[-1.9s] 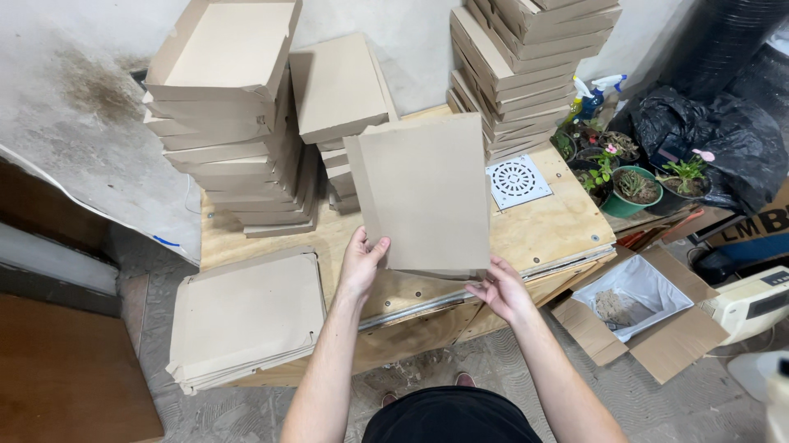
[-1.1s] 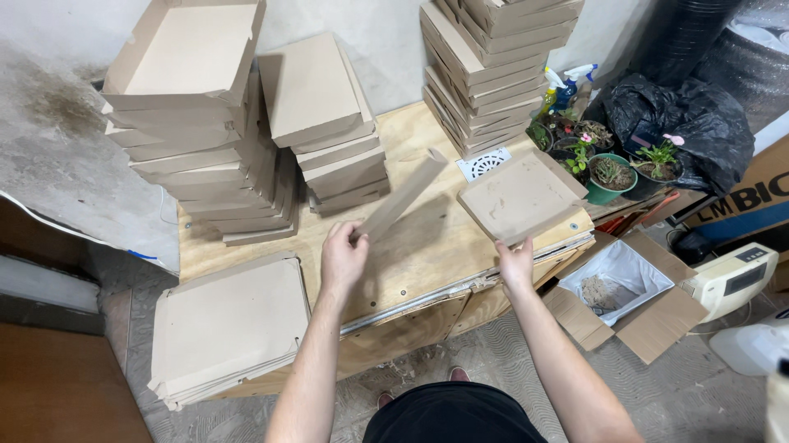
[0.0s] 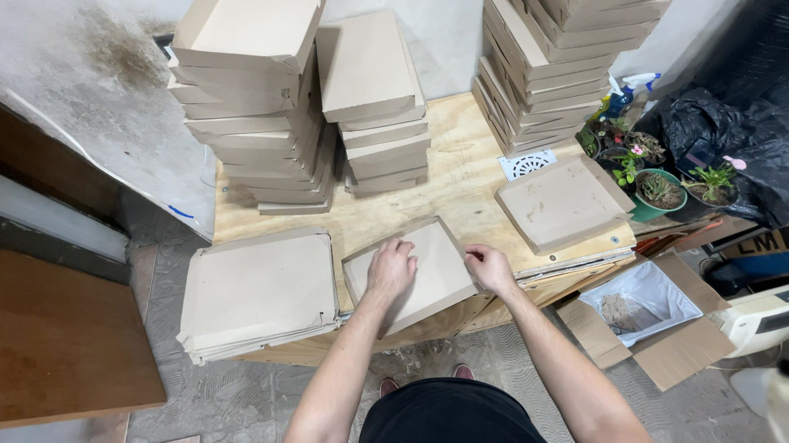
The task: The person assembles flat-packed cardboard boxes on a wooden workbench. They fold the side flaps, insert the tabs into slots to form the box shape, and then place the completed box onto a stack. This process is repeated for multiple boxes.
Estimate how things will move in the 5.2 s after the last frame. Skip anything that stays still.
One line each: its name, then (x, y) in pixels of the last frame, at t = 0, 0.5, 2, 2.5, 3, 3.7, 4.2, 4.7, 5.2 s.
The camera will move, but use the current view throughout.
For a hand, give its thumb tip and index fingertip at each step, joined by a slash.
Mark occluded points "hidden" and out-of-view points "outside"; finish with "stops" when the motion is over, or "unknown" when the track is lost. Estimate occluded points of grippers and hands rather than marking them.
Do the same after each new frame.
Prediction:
plain brown cardboard box lid: (413, 276) (410, 274) (411, 280) (430, 261) (417, 291) (435, 295) (435, 220) (422, 211) (406, 252)
left hand: (415, 258)/(413, 248) (426, 252)/(427, 219) (425, 250)/(422, 226) (378, 226)/(380, 215) (412, 226)/(411, 232) (422, 228)/(424, 230) (380, 184)/(379, 180) (374, 220)/(365, 215) (357, 261)/(360, 243)
right hand: (466, 257)/(463, 248) (454, 241)/(450, 230) (448, 215)/(447, 218) (492, 230)/(494, 237) (462, 224)/(462, 223) (446, 220)/(447, 223) (458, 194)/(454, 190) (443, 241)/(425, 236) (439, 259)/(439, 242)

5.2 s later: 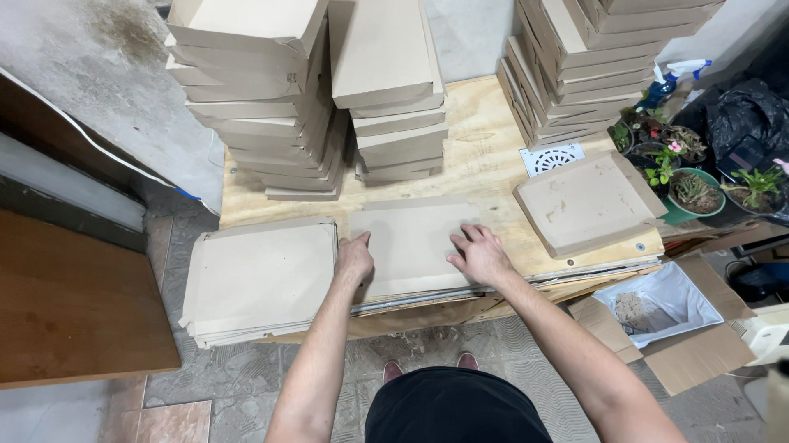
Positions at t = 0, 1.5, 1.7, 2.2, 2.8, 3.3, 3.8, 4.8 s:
plain brown cardboard box lid: (415, 247) (439, 223) (412, 213) (272, 258) (274, 271) (264, 277) stops
left hand: (365, 253)/(369, 234) (401, 247)/(378, 228) (357, 240)/(333, 208) (214, 279)/(196, 260) (222, 291)/(197, 269) (228, 299)/(195, 274) (235, 342)/(210, 283) (430, 247)/(422, 224)
right hand: (449, 257)/(451, 238) (500, 245)/(502, 229) (470, 237)/(473, 223) (329, 263)/(335, 260) (317, 281)/(340, 268) (308, 283)/(335, 251) (301, 330)/(307, 268) (474, 240)/(439, 239)

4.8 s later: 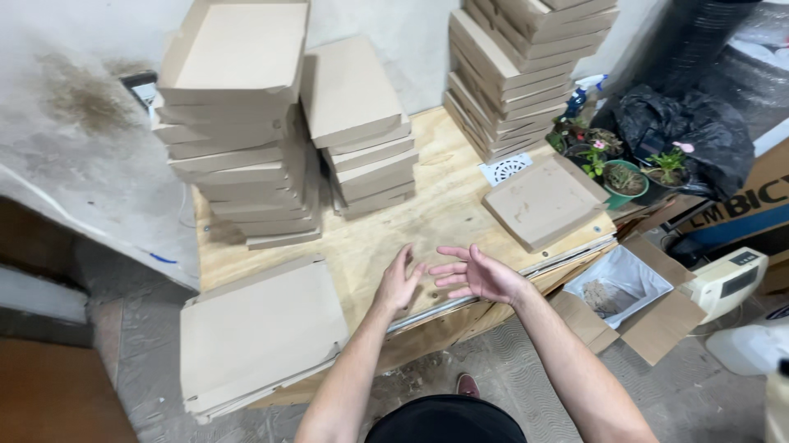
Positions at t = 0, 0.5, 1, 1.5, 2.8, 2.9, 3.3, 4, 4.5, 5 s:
stained brown cardboard box tray: (545, 201) (545, 201) (517, 216) (464, 260) (465, 272) (465, 273) (469, 271) (468, 285) stops
left hand: (425, 262)/(411, 243) (420, 256)/(409, 246) (414, 258)/(406, 252) (400, 262)/(393, 250) (394, 255)/(391, 257) (388, 258)/(387, 259) (396, 263)/(390, 254) (400, 259)/(394, 252) (403, 260)/(401, 248) (405, 261)/(402, 250)
right hand: (469, 243)/(433, 251) (556, 185)/(512, 197) (478, 221)/(474, 231) (426, 258)/(423, 253) (418, 263)/(410, 251) (420, 262)/(411, 249) (462, 238)/(458, 226) (415, 275)/(412, 271) (419, 263)/(412, 242) (420, 263)/(412, 249)

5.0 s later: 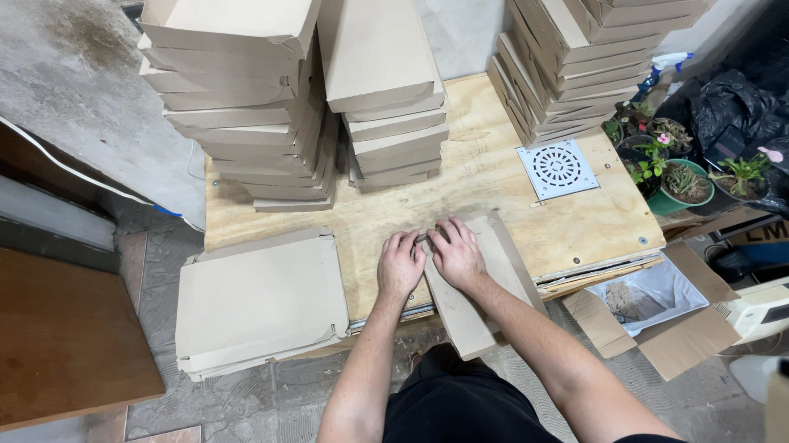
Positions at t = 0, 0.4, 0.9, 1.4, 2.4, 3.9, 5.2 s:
stained brown cardboard box tray: (481, 282) (477, 284) (482, 280) (494, 271) (486, 276) (461, 300) (502, 269)
left hand: (419, 246)/(418, 233) (411, 249)/(408, 238) (411, 243)/(404, 252) (417, 243)/(404, 230) (412, 243)/(411, 255) (405, 242)/(402, 241) (414, 243)/(407, 242)
right hand: (435, 250)/(428, 234) (437, 249)/(431, 233) (469, 234)/(473, 211) (490, 218)/(490, 217) (515, 221)/(512, 216) (427, 241)/(423, 235) (441, 239)/(432, 237)

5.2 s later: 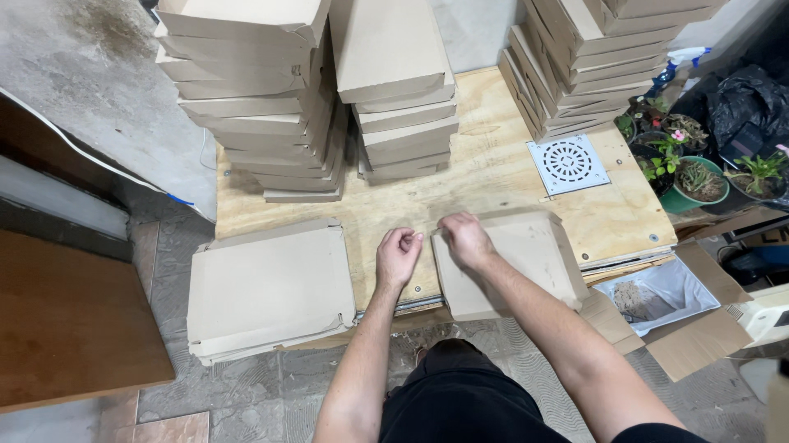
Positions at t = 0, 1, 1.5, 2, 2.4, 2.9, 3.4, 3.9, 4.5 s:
stained brown cardboard box tray: (508, 263) (483, 218) (450, 213) (439, 231) stops
left hand: (420, 236)/(414, 234) (402, 207)/(405, 209) (407, 233)/(385, 210) (398, 257)/(383, 237) (409, 267)/(402, 230) (417, 265)/(421, 215) (424, 281)/(428, 218) (428, 280)/(420, 238) (430, 279)/(420, 238)
right hand: (447, 232)/(438, 230) (489, 183)/(482, 178) (470, 243)/(461, 243) (503, 250)/(491, 242) (508, 259)/(494, 258) (464, 267)/(447, 214) (449, 260)/(454, 205) (491, 213)/(509, 204) (495, 205)/(509, 206)

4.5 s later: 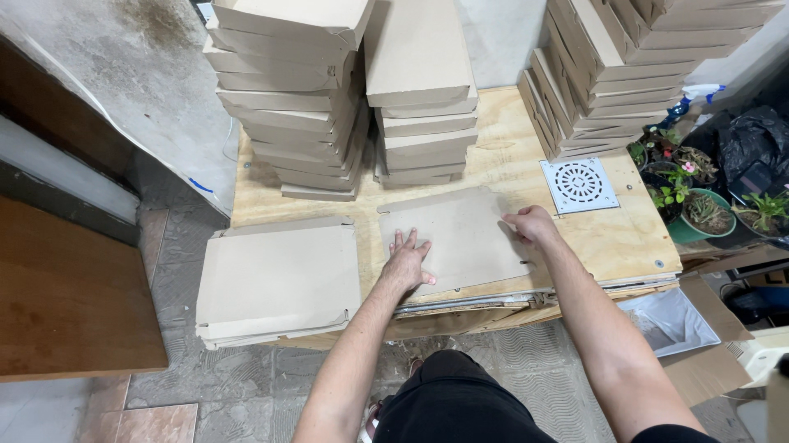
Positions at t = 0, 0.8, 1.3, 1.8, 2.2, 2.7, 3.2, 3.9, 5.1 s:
stained brown cardboard box tray: (452, 241) (453, 241) (455, 240) (457, 235) (459, 211) (290, 255) (275, 278) (282, 276) hidden
left hand: (437, 283)/(429, 243) (463, 251)/(453, 237) (445, 261)/(466, 237) (464, 240)/(449, 240) (449, 244)/(441, 207) (351, 255)/(326, 226) (336, 273)/(315, 247) (337, 267)/(323, 252) (396, 97)/(392, 114)
right hand: (505, 217)/(518, 220) (509, 207)/(521, 215) (514, 210)/(524, 215) (501, 219)/(502, 212) (518, 209)/(518, 192) (357, 243)/(356, 225) (342, 265)/(354, 264) (363, 247)/(375, 254) (503, 88)/(495, 106)

